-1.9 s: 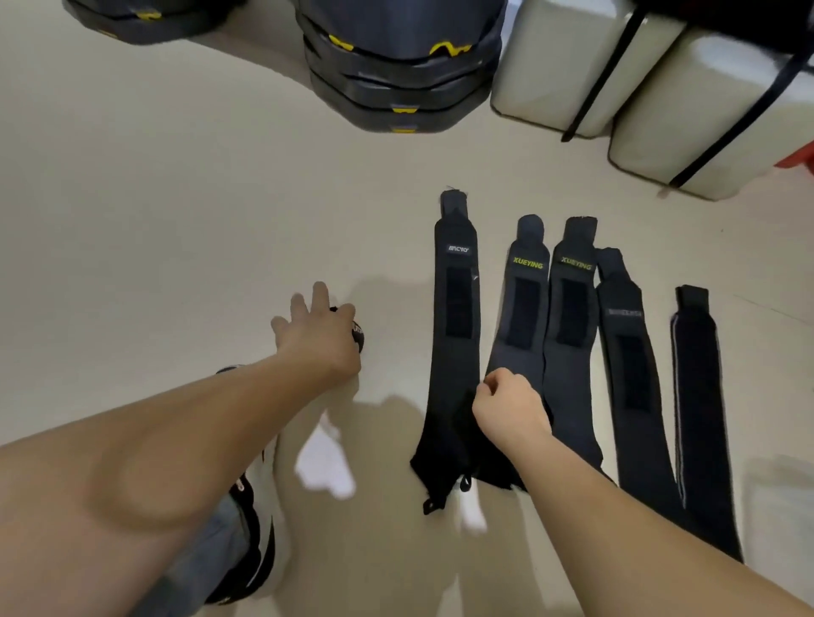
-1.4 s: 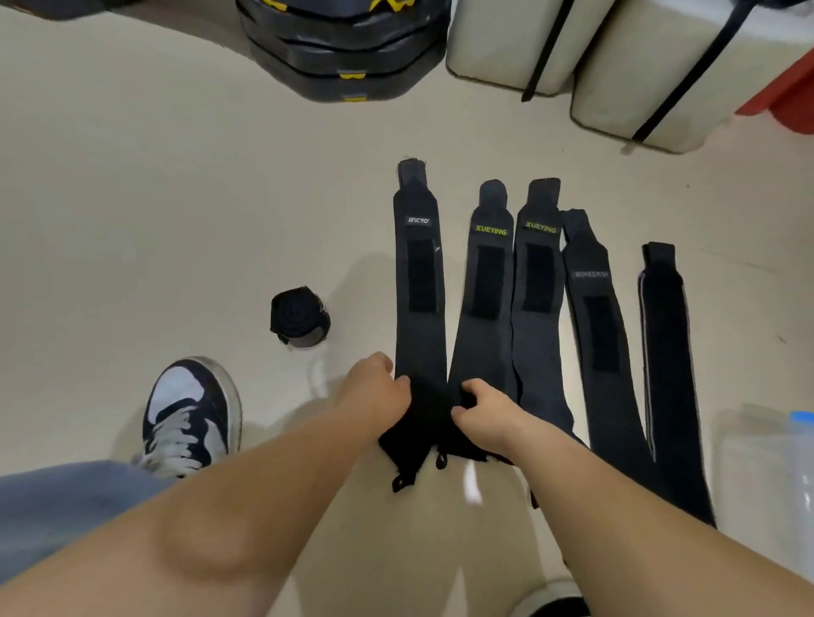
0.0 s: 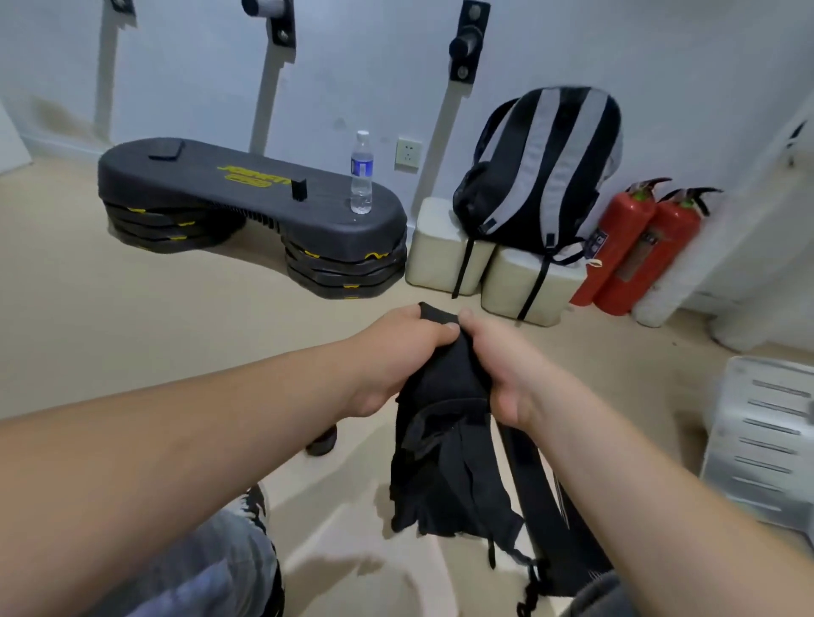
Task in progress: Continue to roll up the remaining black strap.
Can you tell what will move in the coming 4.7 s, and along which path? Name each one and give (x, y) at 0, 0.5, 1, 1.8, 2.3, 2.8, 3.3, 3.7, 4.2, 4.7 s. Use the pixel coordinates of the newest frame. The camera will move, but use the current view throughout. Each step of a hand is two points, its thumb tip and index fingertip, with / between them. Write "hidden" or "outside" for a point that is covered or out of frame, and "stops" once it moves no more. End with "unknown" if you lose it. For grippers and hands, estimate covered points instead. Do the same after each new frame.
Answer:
black wrist strap with white logo: (445, 375) (489, 366) (479, 360) (466, 336) (467, 360) (460, 358) (474, 364) (461, 362) (460, 356) (459, 371)
left hand: (454, 333)/(462, 334) (480, 355)/(491, 363) (489, 320)/(485, 353) (461, 302)/(469, 322) (468, 310)/(467, 328) (471, 303)/(460, 310) (483, 318)/(486, 313) (460, 303)/(467, 320) (449, 294)/(475, 276) (466, 295)/(483, 278)
right hand: (461, 317)/(431, 340) (505, 306)/(478, 324) (493, 304)/(479, 330) (522, 282)/(474, 304) (475, 298)/(459, 315) (490, 294)/(467, 296) (498, 282)/(481, 296) (487, 306)/(480, 295) (491, 290)/(470, 282) (480, 304)/(469, 293)

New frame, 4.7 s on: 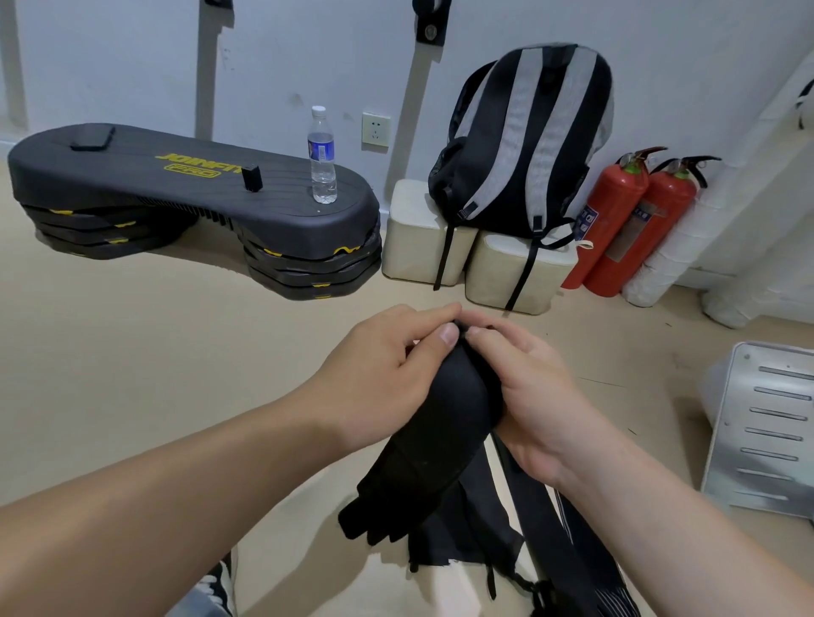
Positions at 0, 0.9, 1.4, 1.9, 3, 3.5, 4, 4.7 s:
black wrist strap with white logo: (443, 417) (432, 427) (452, 411) (430, 419) (495, 411) (523, 384) (516, 417) (516, 405)
left hand: (446, 325)/(467, 298) (442, 318)/(448, 317) (451, 335)/(473, 334) (448, 339)/(476, 324) (508, 334)/(509, 345) (511, 316)/(520, 328) (511, 341)/(546, 338) (506, 335)/(523, 317)
right hand: (464, 332)/(449, 316) (465, 350)/(454, 329) (463, 353)/(451, 324) (477, 320)/(445, 327) (536, 312)/(515, 305) (532, 374)/(507, 349) (536, 347)/(525, 325) (543, 332)/(522, 323)

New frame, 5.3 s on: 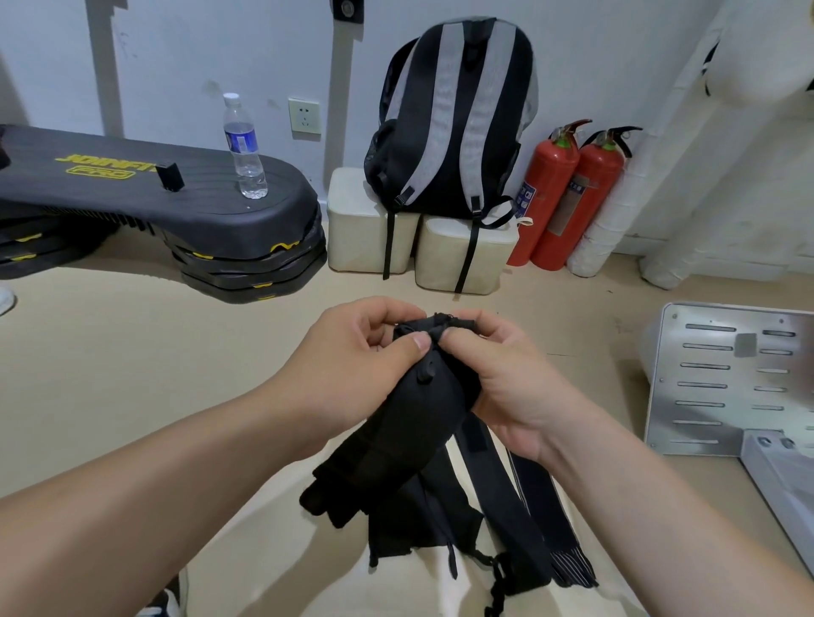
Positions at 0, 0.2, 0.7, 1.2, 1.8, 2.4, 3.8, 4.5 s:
black wrist strap with white logo: (417, 410) (423, 408) (425, 420) (422, 409) (448, 411) (452, 407) (411, 414) (398, 396)
left hand: (419, 336)/(432, 323) (417, 315)/(441, 334) (413, 331)/(439, 311) (405, 326)/(450, 307) (447, 342)/(457, 355) (439, 334)/(453, 334) (406, 376)/(413, 343) (403, 333)/(404, 335)
right hand: (429, 336)/(433, 321) (437, 335)/(441, 323) (429, 338)/(433, 320) (438, 309)/(412, 320) (456, 351)/(446, 327) (456, 331)/(441, 332) (440, 299)/(388, 343) (410, 328)/(393, 327)

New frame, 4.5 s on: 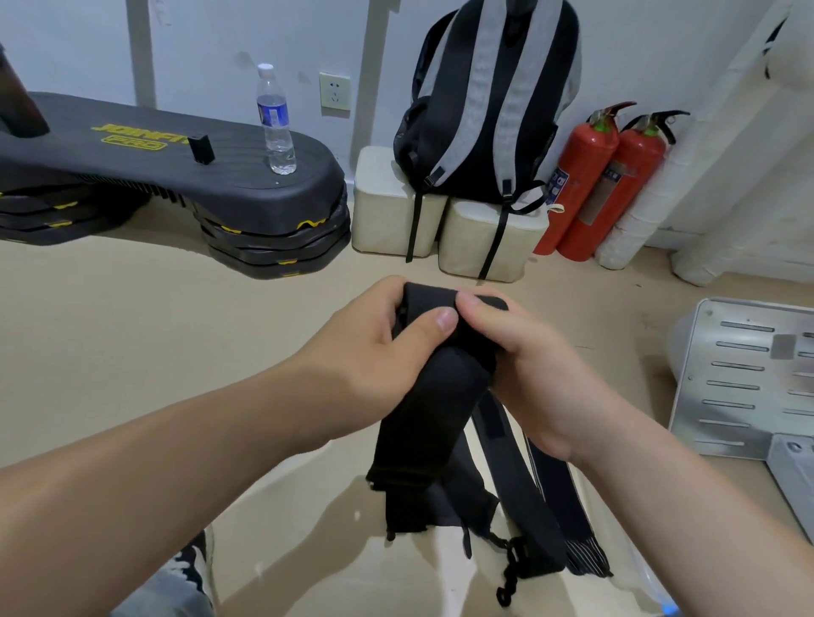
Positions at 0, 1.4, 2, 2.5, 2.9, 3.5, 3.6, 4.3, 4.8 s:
black wrist strap with white logo: (439, 371) (440, 373) (448, 363) (432, 369) (420, 359) (435, 347) (429, 343) (413, 345) (428, 329)
left hand: (450, 308)/(448, 311) (452, 286)/(442, 299) (471, 336)/(461, 308) (451, 354)/(440, 290) (431, 276)/(427, 308) (459, 291)/(448, 284) (451, 298)/(449, 271) (422, 251)/(432, 288) (438, 306)/(427, 269)
right hand: (455, 303)/(433, 303) (448, 326)/(426, 295) (481, 280)/(400, 318) (446, 319)/(427, 306) (429, 318)/(423, 298) (473, 263)/(407, 294) (477, 261)/(402, 296) (411, 356)/(419, 278) (443, 277)/(397, 299)

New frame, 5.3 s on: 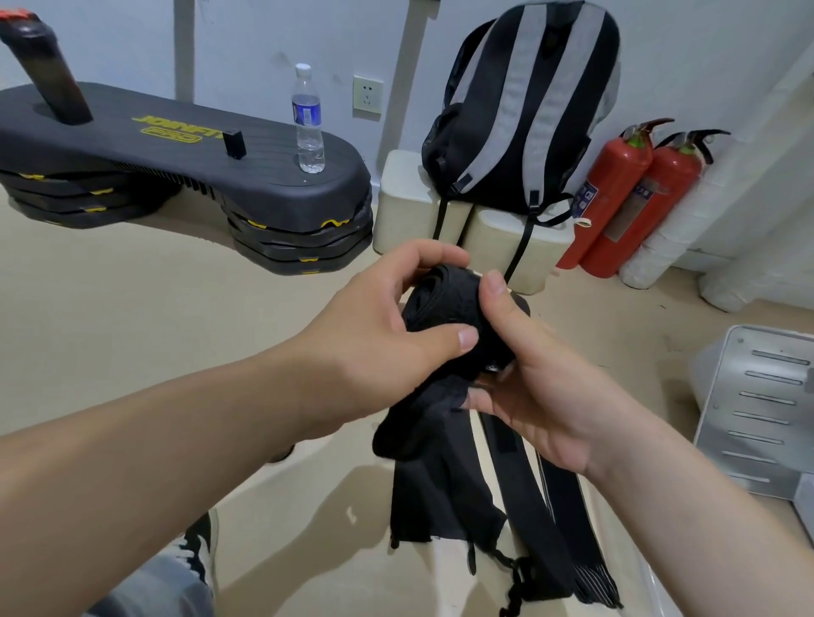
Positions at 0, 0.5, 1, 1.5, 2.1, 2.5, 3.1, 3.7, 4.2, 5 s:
black wrist strap with white logo: (458, 328) (474, 328) (469, 333) (453, 329) (467, 329) (473, 335) (468, 355) (406, 413) (353, 513) (291, 473)
left hand: (467, 335)/(475, 262) (439, 322)/(460, 303) (476, 281)/(481, 338) (465, 334)/(448, 312) (467, 386)/(458, 276) (406, 352)/(453, 320) (452, 308)/(450, 335) (416, 460)/(404, 389) (368, 534)/(347, 500) (312, 469)/(283, 462)
right hand: (486, 278)/(428, 300) (456, 319)/(457, 293) (450, 375)/(473, 294) (477, 297)/(445, 304) (476, 302)/(452, 300) (472, 356)/(480, 304) (459, 370)/(457, 300) (397, 353)/(396, 379) (407, 459)/(426, 490) (362, 469)/(367, 486)

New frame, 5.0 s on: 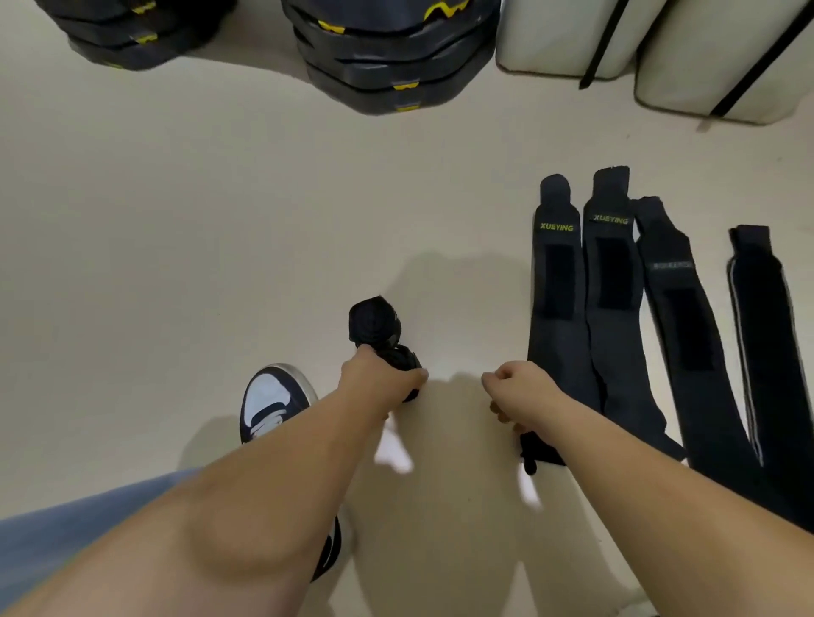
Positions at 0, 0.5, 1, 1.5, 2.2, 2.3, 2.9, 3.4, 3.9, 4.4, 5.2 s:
black wrist strap with yellow logo: (560, 324) (560, 324) (564, 328) (546, 324) (711, 352) (788, 335) outside outside outside outside outside
left hand: (424, 371)/(389, 358) (503, 388)/(493, 389) (547, 407)/(530, 404) (542, 400)/(547, 397) outside unknown
right hand: (488, 376)/(492, 396) (589, 415)/(588, 407) (617, 443)/(606, 398) (598, 413)/(590, 418) outside/(733, 297) outside unknown

